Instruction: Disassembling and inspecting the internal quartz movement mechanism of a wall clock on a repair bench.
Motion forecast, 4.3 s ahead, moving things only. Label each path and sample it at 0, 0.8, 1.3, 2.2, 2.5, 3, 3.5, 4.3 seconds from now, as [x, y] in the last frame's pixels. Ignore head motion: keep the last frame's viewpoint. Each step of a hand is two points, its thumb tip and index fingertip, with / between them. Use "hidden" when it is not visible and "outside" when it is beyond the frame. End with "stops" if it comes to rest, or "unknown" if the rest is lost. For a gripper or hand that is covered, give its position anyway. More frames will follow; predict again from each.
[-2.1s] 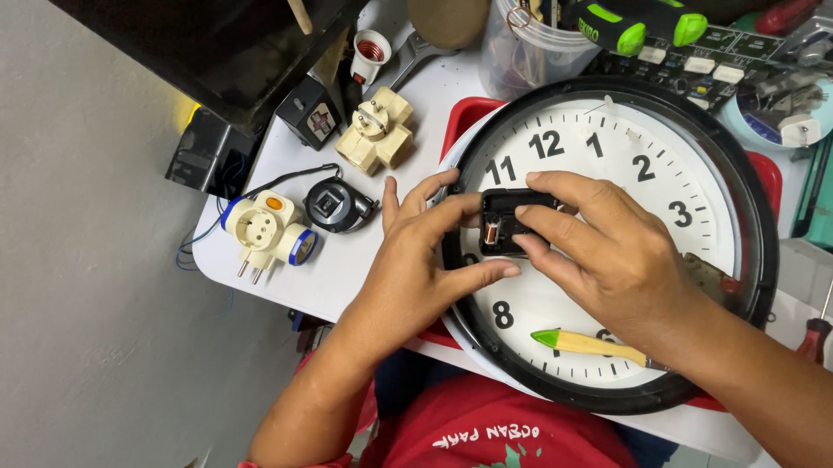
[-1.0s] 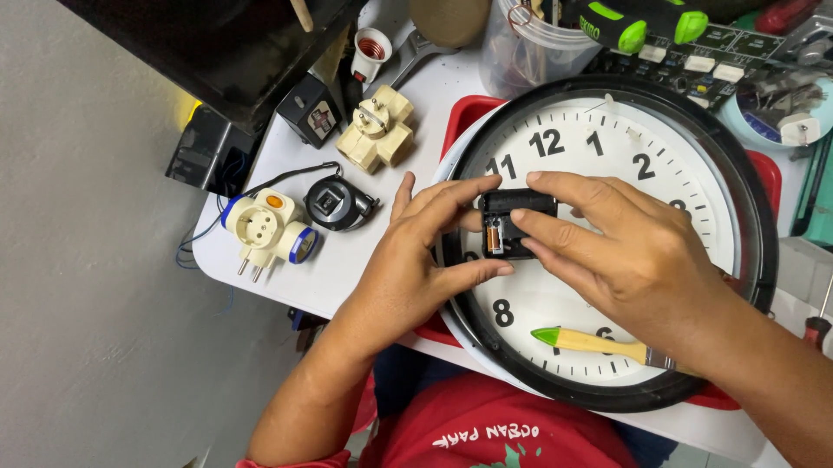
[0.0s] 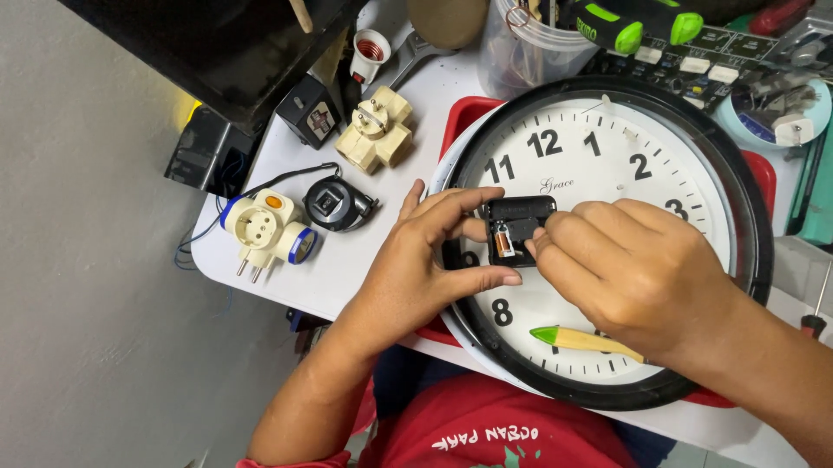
black quartz clock movement: [521, 230] [529, 222] [542, 229] [545, 240] [545, 241] [546, 246] [547, 250] [550, 252]
left hand: [519, 285]/[505, 195] [524, 275]/[509, 189] [541, 284]/[523, 198] [540, 288]/[529, 210] [542, 290]/[528, 211] [546, 297]/[533, 214] [548, 307]/[533, 211] [547, 304]/[542, 216]
right hand: [529, 234]/[561, 258] [544, 255]/[548, 221] [558, 254]/[558, 227] [548, 266]/[553, 258] [549, 265]/[554, 263] [553, 262]/[559, 265] stops

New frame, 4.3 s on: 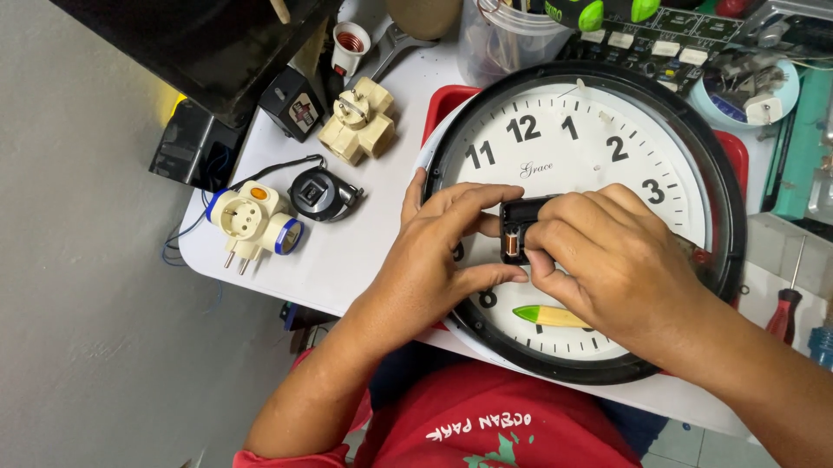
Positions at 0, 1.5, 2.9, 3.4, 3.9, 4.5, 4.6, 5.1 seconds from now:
black quartz clock movement: [527, 229] [537, 227] [554, 239] [558, 239] [560, 239] [561, 214] [562, 214] [568, 206]
left hand: [526, 280]/[518, 194] [517, 260]/[512, 197] [532, 293]/[524, 197] [519, 241]/[533, 216] [522, 246]/[531, 228] [529, 240]/[536, 211] [530, 237]/[536, 209] [534, 227]/[541, 199]
right hand: [533, 238]/[536, 243] [532, 264]/[580, 186] [561, 224]/[542, 203] [578, 213]/[549, 204] [586, 215]/[553, 202] [595, 216]/[560, 206] [594, 214]/[561, 205] [586, 231]/[584, 199]

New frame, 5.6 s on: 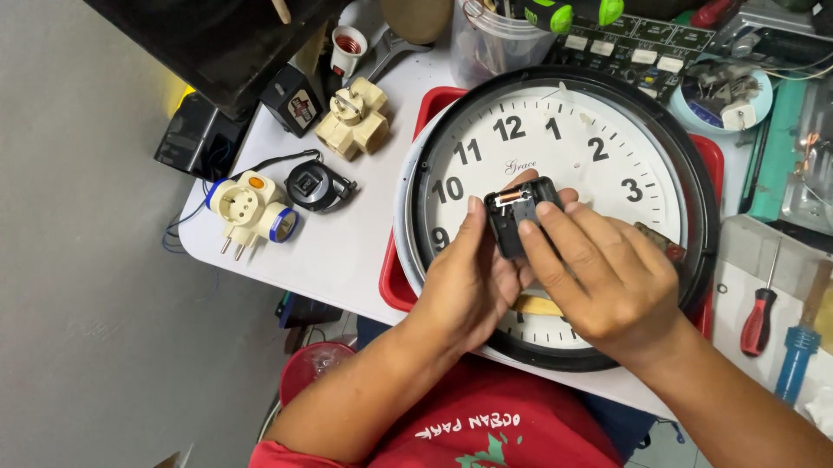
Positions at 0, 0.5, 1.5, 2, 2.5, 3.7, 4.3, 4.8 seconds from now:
black quartz clock movement: [523, 216] [528, 227] [525, 226] [525, 226] [526, 227] [520, 235] [525, 236] [536, 243]
left hand: [477, 199]/[534, 174] [483, 219]/[522, 180] [482, 221]/[529, 187] [479, 222]/[529, 188] [480, 220]/[533, 189] [473, 211]/[544, 198] [478, 210]/[542, 202] [494, 214]/[553, 210]
right hand: [540, 229]/[526, 227] [515, 247]/[547, 220] [531, 232]/[543, 224] [521, 237]/[536, 226] [518, 240]/[527, 219] [580, 260]/[556, 226] [585, 256]/[565, 228] [572, 264]/[563, 246]

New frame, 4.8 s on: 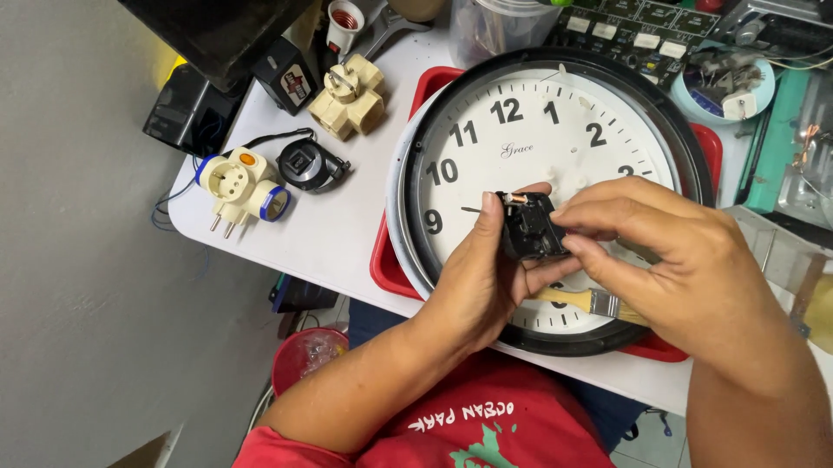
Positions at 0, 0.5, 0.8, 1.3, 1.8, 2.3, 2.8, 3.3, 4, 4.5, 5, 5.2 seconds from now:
black quartz clock movement: [531, 225] [534, 232] [534, 231] [535, 233] [537, 233] [542, 235] [542, 237] [543, 241] [535, 256] stops
left hand: [490, 195]/[550, 193] [500, 201]/[561, 192] [496, 200]/[562, 192] [493, 201]/[562, 194] [494, 202]/[564, 194] [498, 203]/[570, 211] [500, 205]/[570, 217] [499, 205]/[572, 218] [520, 214]/[577, 224] [532, 220]/[573, 240] [540, 225]/[579, 229] [542, 223]/[584, 234]
right hand: [566, 245]/[558, 226] [557, 245]/[550, 226] [558, 241]/[549, 230] [557, 244]/[544, 233] [559, 247]/[552, 221] [556, 259]/[536, 203] [554, 263]/[543, 203] [557, 263]/[545, 215] [548, 296]/[577, 207] [549, 289]/[568, 220] [557, 286]/[576, 220] [558, 287]/[575, 224]

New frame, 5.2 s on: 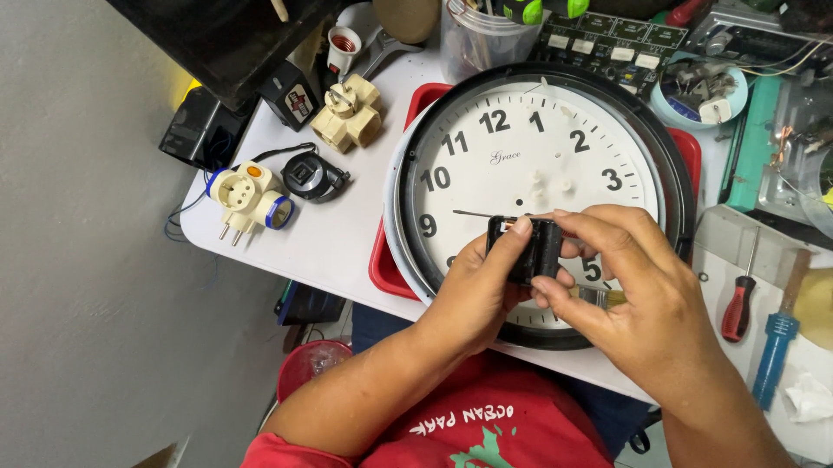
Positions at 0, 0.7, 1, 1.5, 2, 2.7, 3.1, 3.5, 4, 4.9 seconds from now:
black quartz clock movement: [525, 250] [528, 246] [529, 247] [532, 245] [535, 246] [537, 252] [536, 250] [533, 248] [480, 216] [491, 216]
tiny white rotor gear: [557, 155] [557, 155] [557, 155] [557, 155] [557, 155] [557, 155] [557, 155] [557, 155] [557, 155] [518, 194]
left hand: [527, 220]/[568, 231] [523, 241]/[561, 212] [537, 243]/[563, 215] [544, 248]/[559, 208] [542, 251]/[559, 207] [493, 230]/[555, 207] [492, 229]/[557, 211] [495, 222]/[557, 208] [442, 194]/[500, 177] [459, 196]/[507, 176]
right hand: [542, 279]/[554, 218] [544, 284]/[560, 224] [544, 285]/[558, 222] [555, 267]/[555, 223] [556, 266]/[560, 223] [551, 268]/[556, 241] [553, 265]/[553, 244] [562, 275]/[573, 229] [581, 171]/[571, 159] [526, 197]/[521, 187]

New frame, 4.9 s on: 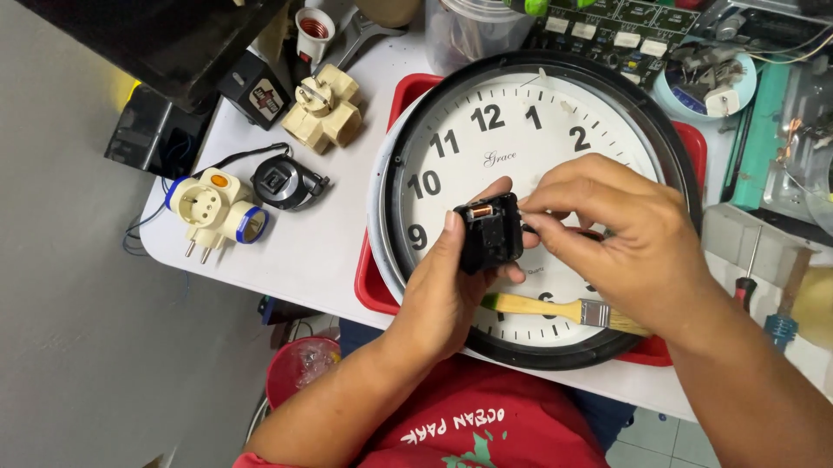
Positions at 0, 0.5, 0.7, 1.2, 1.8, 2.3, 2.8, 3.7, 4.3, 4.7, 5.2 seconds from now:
tiny white rotor gear: [521, 212] [498, 212] [498, 212] [499, 213] [501, 211] [500, 214] [476, 219] [475, 223] [475, 227] [472, 224] [483, 228]
left hand: [454, 214]/[505, 185] [457, 215]/[505, 185] [456, 216]/[503, 186] [454, 214]/[509, 186] [456, 213]/[509, 188] [461, 222]/[493, 174] [440, 216]/[484, 184] stops
right hand: [529, 215]/[524, 206] [508, 210]/[503, 208] [508, 208]/[508, 211] [519, 220]/[505, 218] [516, 216]/[512, 213] [492, 255]/[519, 228] [483, 236]/[498, 221] [480, 256]/[489, 235] [479, 257]/[489, 239] [478, 253]/[480, 226] [482, 259]/[494, 237]

